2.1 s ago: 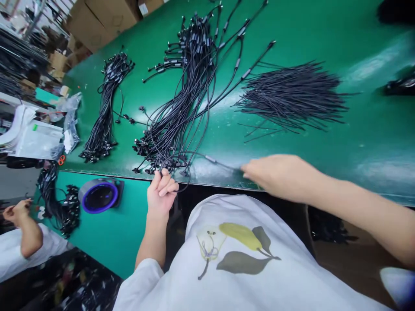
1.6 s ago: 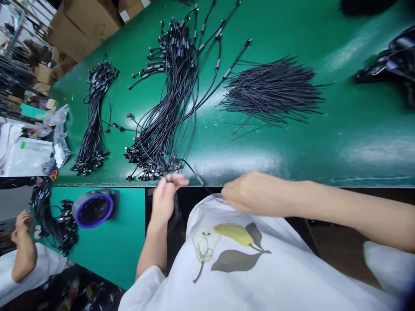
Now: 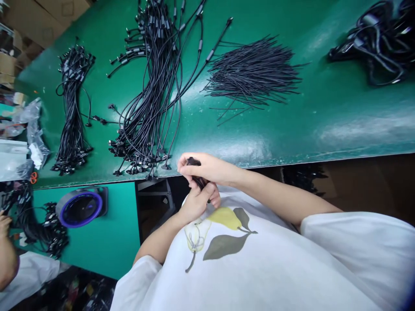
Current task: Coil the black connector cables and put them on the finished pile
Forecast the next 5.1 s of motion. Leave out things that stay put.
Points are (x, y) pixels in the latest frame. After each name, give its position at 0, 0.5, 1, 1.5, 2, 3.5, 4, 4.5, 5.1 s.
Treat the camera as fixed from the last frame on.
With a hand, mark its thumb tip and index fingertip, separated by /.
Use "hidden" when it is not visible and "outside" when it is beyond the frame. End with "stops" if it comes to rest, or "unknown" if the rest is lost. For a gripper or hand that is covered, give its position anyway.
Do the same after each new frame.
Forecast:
black connector cable: (198, 177) (207, 183) (210, 176) (193, 170) (200, 163) (206, 138) (209, 131) (199, 151) (196, 144)
thin black twist tie: hidden hidden hidden hidden (278, 77) (179, 155) (178, 162) (177, 168) (188, 150)
left hand: (215, 183)/(212, 196) (211, 177)/(213, 186) (211, 170)/(216, 177) (196, 167)/(202, 174) (203, 156)/(208, 164) (177, 149)/(179, 153) (198, 166)/(216, 166) (144, 147)/(173, 164) unknown
right hand: (177, 171)/(183, 173) (186, 143)/(193, 158) (207, 119)/(200, 147) (275, 82)/(270, 82) (287, 75)/(282, 78) (183, 150)/(179, 153) (189, 144)/(196, 149) (188, 163)/(184, 168) (193, 151)/(196, 159)

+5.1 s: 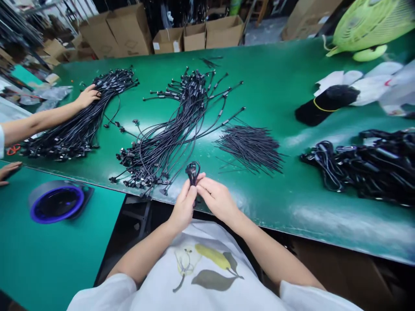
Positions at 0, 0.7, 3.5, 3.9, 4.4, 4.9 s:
black connector cable: (193, 178) (204, 194) (331, 160) hidden hidden hidden
black connector cable: hidden hidden hidden hidden (204, 177) (166, 163)
right hand: (198, 186)/(197, 194) (226, 164)/(217, 166) unknown

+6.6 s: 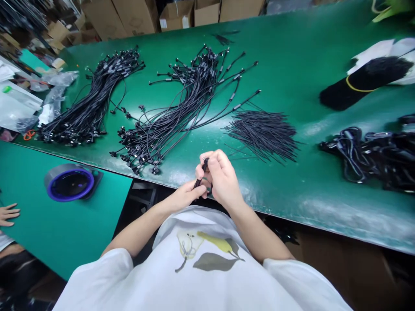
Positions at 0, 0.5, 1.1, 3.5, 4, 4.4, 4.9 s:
black connector cable: (204, 176) (209, 173) (216, 180) hidden hidden (213, 184) (213, 188)
left hand: (207, 185)/(207, 193) (209, 173)/(213, 188) (219, 183)/(220, 192) (201, 196)/(200, 198) (213, 188)/(210, 194) (217, 191)/(211, 193) (214, 188)/(208, 197)
right hand: (208, 157)/(203, 159) (214, 138)/(207, 149) (218, 135)/(208, 154) unknown

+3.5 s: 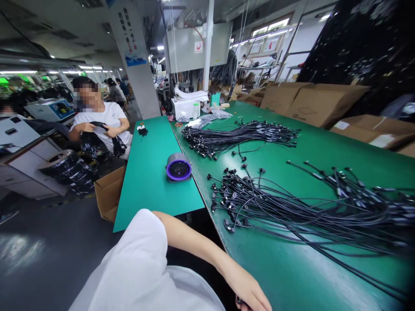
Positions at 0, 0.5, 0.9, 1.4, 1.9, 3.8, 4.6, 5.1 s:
black connector cable: hidden hidden outside outside outside (307, 279) (278, 292) (313, 310)
thin black twist tie: hidden hidden hidden hidden outside (303, 283) (273, 290) outside
left hand: outside outside outside outside outside (298, 258)/(336, 310) (318, 257)/(309, 289) unknown

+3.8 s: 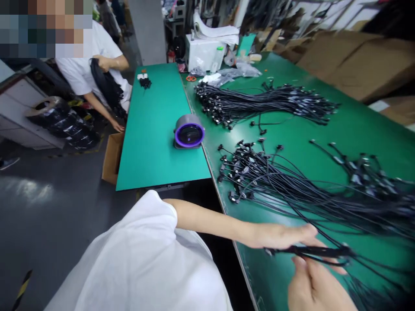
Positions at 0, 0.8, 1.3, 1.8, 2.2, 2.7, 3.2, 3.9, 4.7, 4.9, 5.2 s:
black connector cable: (310, 252) (283, 262) (312, 277) (343, 293) outside hidden hidden hidden hidden hidden hidden
black connector cable: hidden hidden hidden hidden hidden hidden hidden outside (323, 265) (297, 213) (292, 198)
thin black twist tie: (302, 253) (273, 256) (291, 276) (311, 298) hidden hidden hidden hidden hidden hidden hidden
left hand: (309, 236)/(337, 281) (350, 246)/(318, 265) unknown
right hand: (303, 261)/(298, 267) (277, 267)/(279, 273) unknown

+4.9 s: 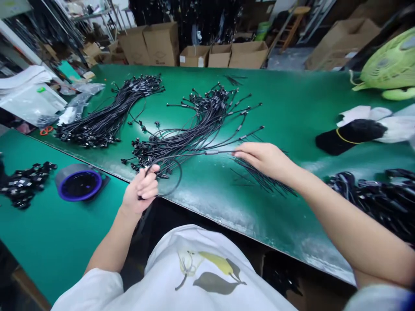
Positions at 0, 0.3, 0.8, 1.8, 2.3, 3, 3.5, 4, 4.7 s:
black connector cable: (172, 168) (164, 163) (204, 182) (220, 200) (216, 205) (212, 213) (213, 214) (219, 193) (216, 178)
left hand: (148, 169)/(157, 170) (137, 162)/(144, 152) (196, 179)/(198, 177) (218, 200)/(217, 209) (220, 203)/(220, 216) (213, 213)/(206, 221) (215, 213)/(211, 221) (217, 194)/(214, 203) (218, 181)/(221, 179)
right hand: (233, 157)/(229, 157) (242, 161)/(235, 159) (221, 202)/(226, 205) (238, 210)/(218, 188) (222, 166)/(210, 176) (212, 217)/(215, 214) (213, 217)/(216, 217) (279, 148)/(280, 142) (224, 192)/(222, 195)

